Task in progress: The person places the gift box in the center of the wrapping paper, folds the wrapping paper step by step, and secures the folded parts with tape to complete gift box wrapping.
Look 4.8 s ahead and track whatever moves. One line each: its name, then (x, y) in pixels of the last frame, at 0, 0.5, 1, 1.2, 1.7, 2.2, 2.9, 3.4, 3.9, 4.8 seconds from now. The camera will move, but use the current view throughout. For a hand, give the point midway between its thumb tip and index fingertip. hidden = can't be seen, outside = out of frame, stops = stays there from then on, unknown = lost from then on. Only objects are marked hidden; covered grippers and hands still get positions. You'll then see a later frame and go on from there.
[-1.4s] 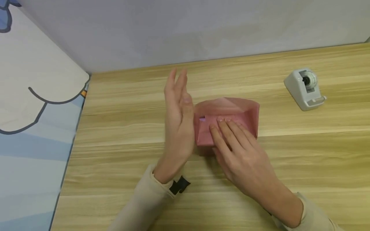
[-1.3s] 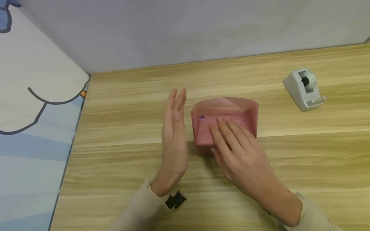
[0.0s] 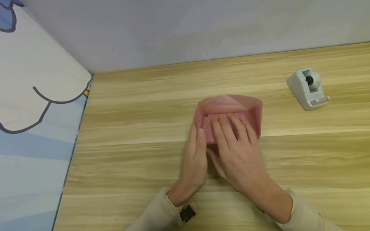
left hand: (198, 118) (204, 114) (205, 116) (205, 116) (209, 116) (209, 117) (207, 116) (204, 116) (205, 114) (234, 133)
right hand: (207, 133) (215, 132) (259, 109) (245, 114) (240, 119) (241, 114) (238, 122) (251, 125) (256, 122) (248, 117)

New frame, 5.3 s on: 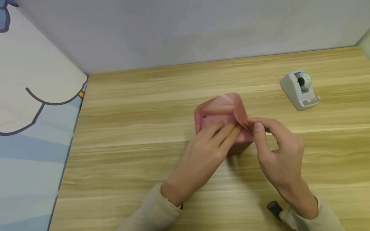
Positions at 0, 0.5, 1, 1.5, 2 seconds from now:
right hand: (247, 122) (250, 128) (246, 138) stops

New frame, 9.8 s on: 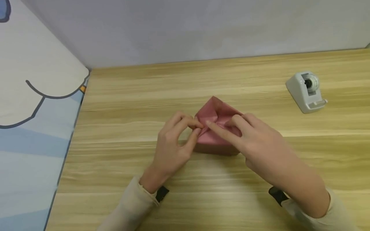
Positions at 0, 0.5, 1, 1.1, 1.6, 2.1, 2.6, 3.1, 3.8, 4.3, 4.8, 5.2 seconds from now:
left hand: (198, 128) (200, 135) (205, 134) (207, 134) (214, 133) (212, 133) (212, 133) (211, 134) (200, 130) (204, 131) (206, 135) (210, 139)
right hand: (223, 132) (226, 132) (230, 131) (230, 130) (236, 116) (214, 111) (209, 115) (206, 123) (206, 130) (206, 135) (214, 136) (219, 134)

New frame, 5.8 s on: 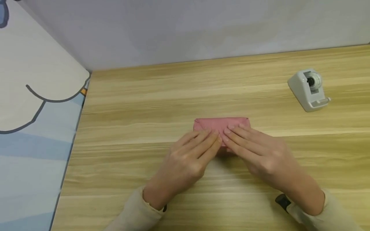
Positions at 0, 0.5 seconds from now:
right hand: (223, 140) (256, 114)

